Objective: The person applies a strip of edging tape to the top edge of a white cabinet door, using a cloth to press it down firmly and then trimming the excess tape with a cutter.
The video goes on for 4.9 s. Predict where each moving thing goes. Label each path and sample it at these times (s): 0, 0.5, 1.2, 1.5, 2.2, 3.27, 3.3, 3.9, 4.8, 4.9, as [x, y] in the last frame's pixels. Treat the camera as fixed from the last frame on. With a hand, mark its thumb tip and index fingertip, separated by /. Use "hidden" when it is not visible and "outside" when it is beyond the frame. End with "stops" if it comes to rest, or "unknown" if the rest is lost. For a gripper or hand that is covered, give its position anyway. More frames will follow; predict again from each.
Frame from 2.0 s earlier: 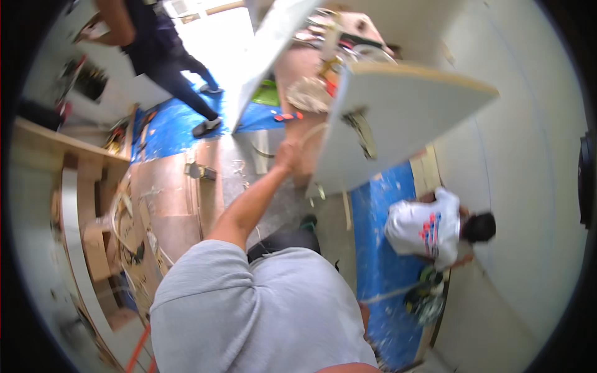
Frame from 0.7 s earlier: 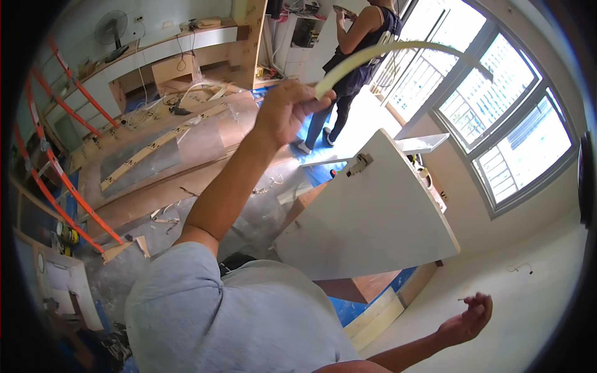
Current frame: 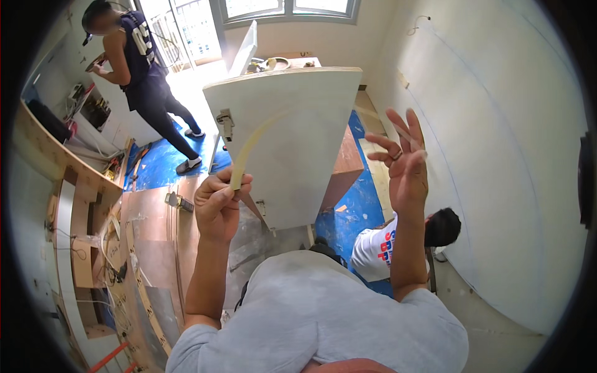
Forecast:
white edging tape strip: [278, 116] [332, 115] [279, 33] [293, 38] [296, 58] [316, 35] [317, 35] [309, 41] [297, 66] [298, 66]
left hand: [225, 190]/[228, 192] [263, 155]/[260, 152] [251, 46]/[233, 29] [275, 39]/[275, 29] [280, 61]/[281, 53] [287, 32]/[297, 22] [287, 34]/[297, 24] [280, 45]/[284, 35] [275, 72]/[274, 61] [276, 72]/[275, 61]
right hand: [433, 152]/[404, 110] [400, 159]/[392, 139] [333, 41]/[323, 32] [322, 50]/[312, 40] [354, 68]/[351, 60] [370, 84]/[369, 76] [366, 76]/[366, 66] [360, 65]/[356, 56] [353, 74]/[349, 70] [353, 73]/[349, 69]

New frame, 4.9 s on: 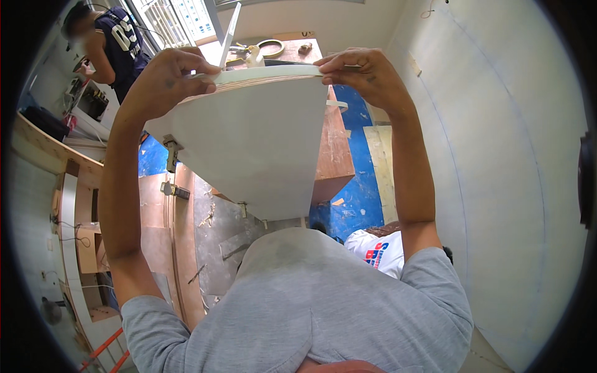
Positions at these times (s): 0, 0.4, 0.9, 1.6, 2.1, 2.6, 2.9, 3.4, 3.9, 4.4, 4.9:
white edging tape strip: [243, 74] [245, 77] [249, 80] [251, 82] [245, 83] [240, 84] [236, 85] [236, 87] [235, 87] [234, 84] [237, 82]
left hand: [211, 88]/[215, 70] [208, 90]/[213, 72] [208, 96]/[213, 80] [207, 98]/[215, 82] [206, 100]/[214, 83] [216, 97]/[215, 88] [217, 98]/[215, 88] [213, 99]/[214, 86] [216, 101]/[217, 89] [216, 97]/[216, 84] [218, 95]/[216, 83]
right hand: [325, 76]/[320, 69] [320, 89]/[323, 60] [306, 80]/[315, 63] [308, 74]/[311, 65] [314, 82]/[318, 70] [319, 79]/[322, 72] [312, 78]/[322, 74] [306, 81]/[317, 72] [290, 82]/[296, 79] [261, 95]/[253, 83] [314, 79]/[311, 67]

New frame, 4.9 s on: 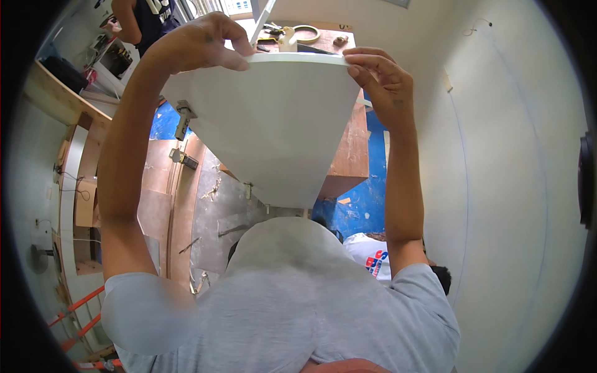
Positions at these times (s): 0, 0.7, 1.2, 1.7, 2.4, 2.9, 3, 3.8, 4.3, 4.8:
white edging tape strip: [266, 58] [275, 57] [269, 58] [249, 64] [247, 61] [244, 63] [243, 61] [229, 60] [248, 61] [284, 53]
left hand: [243, 67]/[242, 55] [237, 68]/[236, 60] [226, 72]/[233, 61] [239, 73]/[238, 63] [193, 75]/[203, 61] [195, 80]/[199, 67] [195, 79]/[200, 66] [166, 83]/[172, 76] [174, 88]/[180, 70] [246, 48]/[272, 32]
right hand: [349, 70]/[347, 57] [335, 50]/[338, 61] [327, 55]/[328, 64] [264, 69]/[266, 60] [236, 62]/[243, 58] [238, 62]/[242, 63] [231, 57]/[234, 56] [187, 74]/[191, 70] [194, 75]/[198, 75] [339, 85]/[366, 74]

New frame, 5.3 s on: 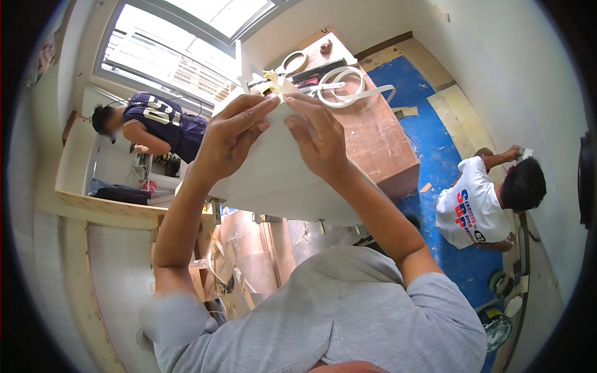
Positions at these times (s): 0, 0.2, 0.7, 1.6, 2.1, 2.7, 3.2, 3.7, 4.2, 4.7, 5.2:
white edging tape strip: [224, 140] [224, 140] [227, 142] [224, 153] [219, 161] [214, 164] [213, 166] [208, 167] [210, 140] [212, 133] [216, 132]
left hand: [264, 124]/[278, 99] [264, 126]/[282, 102] [265, 124]/[272, 105] [271, 124]/[270, 115] [273, 130]/[271, 122] [247, 149]/[249, 141] [200, 184]/[199, 173] [197, 185]/[197, 178] [189, 168]/[188, 162] [243, 104]/[244, 99] [245, 114]/[243, 110]
right hand: [288, 120]/[289, 101] [285, 122]/[285, 106] [288, 111]/[286, 98] [296, 110]/[292, 97] [302, 121]/[305, 83] [282, 94]/[287, 62] [291, 91]/[299, 56] [211, 175]/[208, 156] [204, 152]/[207, 125] [268, 76]/[268, 56] [263, 92]/[270, 73]

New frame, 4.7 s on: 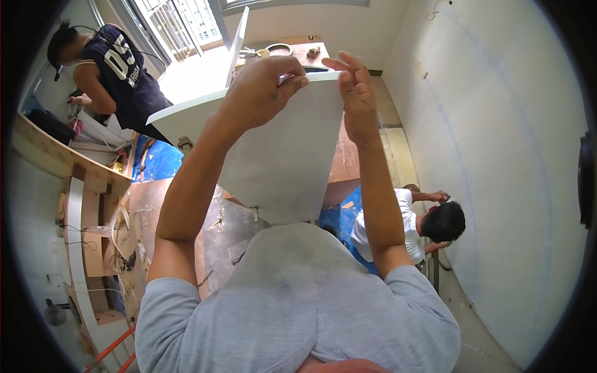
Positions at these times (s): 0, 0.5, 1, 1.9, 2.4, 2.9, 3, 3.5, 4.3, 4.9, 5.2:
white edging tape strip: [241, 90] [253, 90] [247, 96] [249, 134] [258, 135] [253, 130] [254, 130] [241, 134] [231, 134] [227, 128] [217, 129]
left hand: [297, 82]/[294, 77] [293, 91]/[291, 86] [294, 94]/[290, 86] [304, 132]/[301, 126] [283, 135]/[276, 130] [232, 139]/[236, 127] [220, 143]/[225, 132] [213, 146]/[214, 140] [184, 152]/[184, 144] [185, 147]/[182, 145] [155, 148]/[161, 133]
right hand: [336, 74]/[336, 56] [321, 83]/[330, 70] [323, 91]/[324, 86] [333, 128]/[340, 120] [305, 135]/[311, 126] [301, 125]/[310, 122] [304, 123]/[311, 120] [241, 140]/[246, 133] [207, 145]/[208, 143] [210, 137]/[213, 120] [203, 136]/[209, 118]

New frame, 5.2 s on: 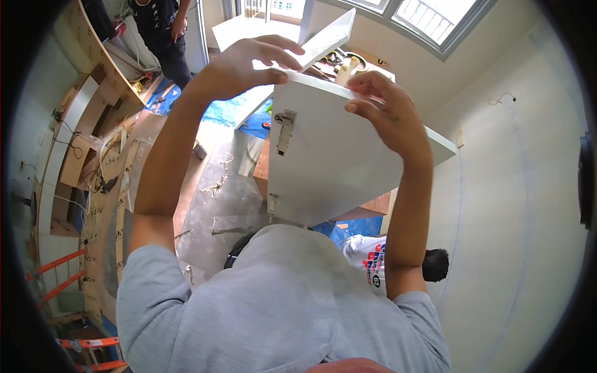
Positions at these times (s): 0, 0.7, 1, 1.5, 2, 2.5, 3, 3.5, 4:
white edging tape strip: [368, 101] [360, 99] [359, 93] [361, 97] [373, 99] [383, 105] [380, 107] [379, 105] [377, 100]
left hand: [286, 75]/[297, 67] [293, 86]/[293, 83] [293, 83]/[293, 79] [301, 91]/[300, 85] [303, 82]/[300, 78] [319, 84]/[331, 72] [319, 85]/[323, 73] [322, 88]/[314, 82] [248, 53]/[253, 45]
right hand: [350, 98]/[357, 87] [313, 87]/[323, 79] [312, 89]/[318, 75] [317, 104]/[314, 89] [351, 114]/[350, 100] [354, 100]/[359, 92] [351, 100]/[356, 83] [351, 103]/[357, 84] [350, 98]/[345, 81]

